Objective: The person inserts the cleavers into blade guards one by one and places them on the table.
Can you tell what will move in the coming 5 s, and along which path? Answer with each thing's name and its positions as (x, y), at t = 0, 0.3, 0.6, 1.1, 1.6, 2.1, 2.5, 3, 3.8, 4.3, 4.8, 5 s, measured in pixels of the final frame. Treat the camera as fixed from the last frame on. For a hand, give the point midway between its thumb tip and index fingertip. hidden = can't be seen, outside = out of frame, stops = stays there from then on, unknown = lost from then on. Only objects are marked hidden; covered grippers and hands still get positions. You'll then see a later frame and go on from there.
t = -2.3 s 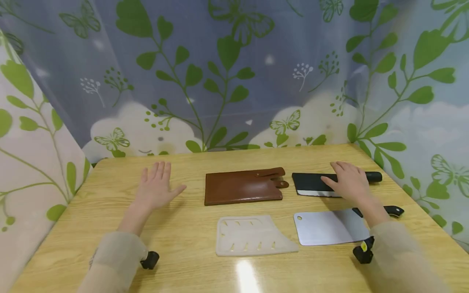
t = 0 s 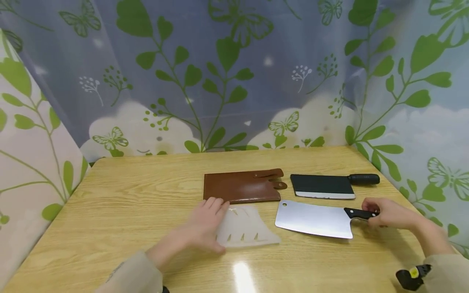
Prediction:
translucent white blade guard: (239, 226) (226, 208) (218, 199) (217, 201) (219, 204) (219, 204) (221, 205) (221, 206) (220, 203) (217, 205) (214, 205) (211, 205)
silver cleaver with black handle: (323, 221) (316, 211) (303, 195) (289, 188) (284, 188) (287, 186) (285, 186) (284, 187) (280, 187) (278, 188) (276, 190) (276, 195)
left hand: (228, 221) (214, 206) (204, 198) (203, 199) (206, 202) (205, 201) (207, 202) (208, 202) (207, 200) (205, 202) (201, 202) (199, 202)
right hand: (360, 215) (351, 208) (336, 194) (323, 187) (318, 187) (321, 185) (319, 186) (318, 187) (313, 187) (310, 188) stops

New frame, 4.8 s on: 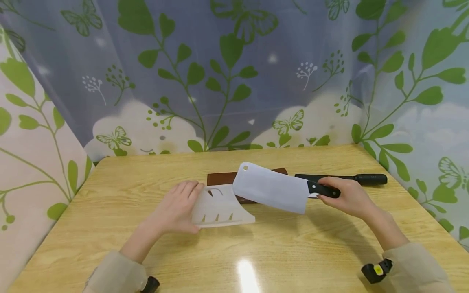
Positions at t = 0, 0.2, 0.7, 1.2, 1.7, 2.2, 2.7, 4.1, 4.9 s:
translucent white blade guard: (217, 206) (215, 206) (210, 207) (210, 208) (208, 208) (207, 211) (218, 211) (215, 216) (219, 211)
silver cleaver with black handle: (281, 190) (280, 196) (279, 209) (280, 209) (278, 209) (276, 213) (266, 214) (262, 218) (257, 213)
right hand: (314, 189) (314, 192) (313, 199) (311, 197) (312, 197) (308, 199) (297, 200) (297, 204) (293, 202)

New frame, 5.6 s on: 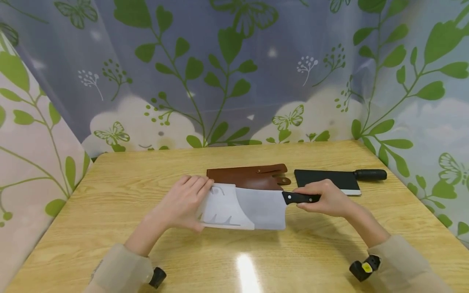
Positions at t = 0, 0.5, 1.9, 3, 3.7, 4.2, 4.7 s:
translucent white blade guard: (219, 206) (220, 206) (243, 212) (271, 222) (271, 231) (267, 234) (266, 235)
silver cleaver with black handle: (257, 208) (258, 208) (253, 210) (280, 220) (280, 228) stops
left hand: (211, 200) (212, 201) (234, 205) (255, 218) (259, 227) (255, 219) (227, 188)
right hand: (292, 198) (293, 197) (283, 197) (315, 206) (312, 214) (318, 208) (339, 181)

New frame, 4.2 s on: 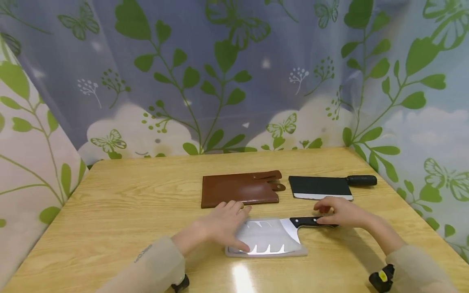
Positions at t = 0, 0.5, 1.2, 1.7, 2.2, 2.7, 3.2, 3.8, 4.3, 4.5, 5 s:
brown leather sheath: (240, 189) (240, 189) (240, 189) (240, 190) (239, 192) (238, 192) (224, 186) (207, 191) (206, 196) stops
black-bladed cleaver: (328, 186) (328, 186) (328, 186) (326, 188) (326, 191) (327, 193) (328, 196) (319, 188) (303, 192) (297, 194) (289, 194)
left hand: (250, 223) (223, 193) (223, 187) (232, 191) (232, 191) (230, 192) (217, 187) (201, 191) (199, 197) stops
right hand: (311, 212) (332, 186) (345, 178) (344, 181) (348, 184) (350, 187) (355, 195) (349, 191) (334, 190) (328, 190) (321, 189)

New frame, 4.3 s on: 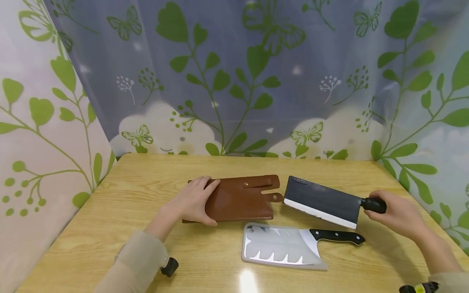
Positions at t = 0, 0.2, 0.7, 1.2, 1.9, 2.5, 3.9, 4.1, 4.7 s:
brown leather sheath: (232, 199) (231, 197) (231, 199) (237, 200) (244, 203) (247, 204) hidden (253, 206) (254, 206)
black-bladed cleaver: (330, 203) (324, 205) (316, 205) (311, 208) (307, 211) stops
left hand: (220, 198) (219, 197) (219, 198) (223, 198) (229, 201) (232, 203) unknown
right hand: (360, 204) (354, 204) (346, 202) (341, 202) (334, 203) (323, 202) (314, 197) (314, 198) (317, 200)

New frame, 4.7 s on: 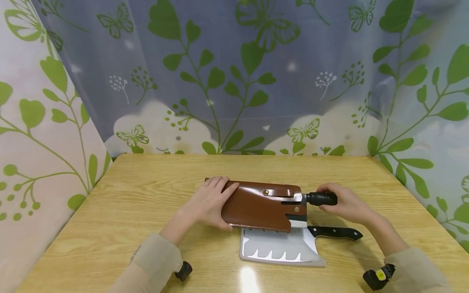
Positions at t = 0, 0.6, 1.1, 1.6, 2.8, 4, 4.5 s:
brown leather sheath: (251, 205) (254, 208) (255, 207) (256, 207) (255, 207) (283, 200) (287, 201)
black-bladed cleaver: (302, 210) (310, 197) (313, 196) (314, 195) (314, 195) (336, 190) (337, 192)
right hand: (314, 197) (307, 195) (307, 195) (301, 194) (305, 194) (327, 187) (328, 189)

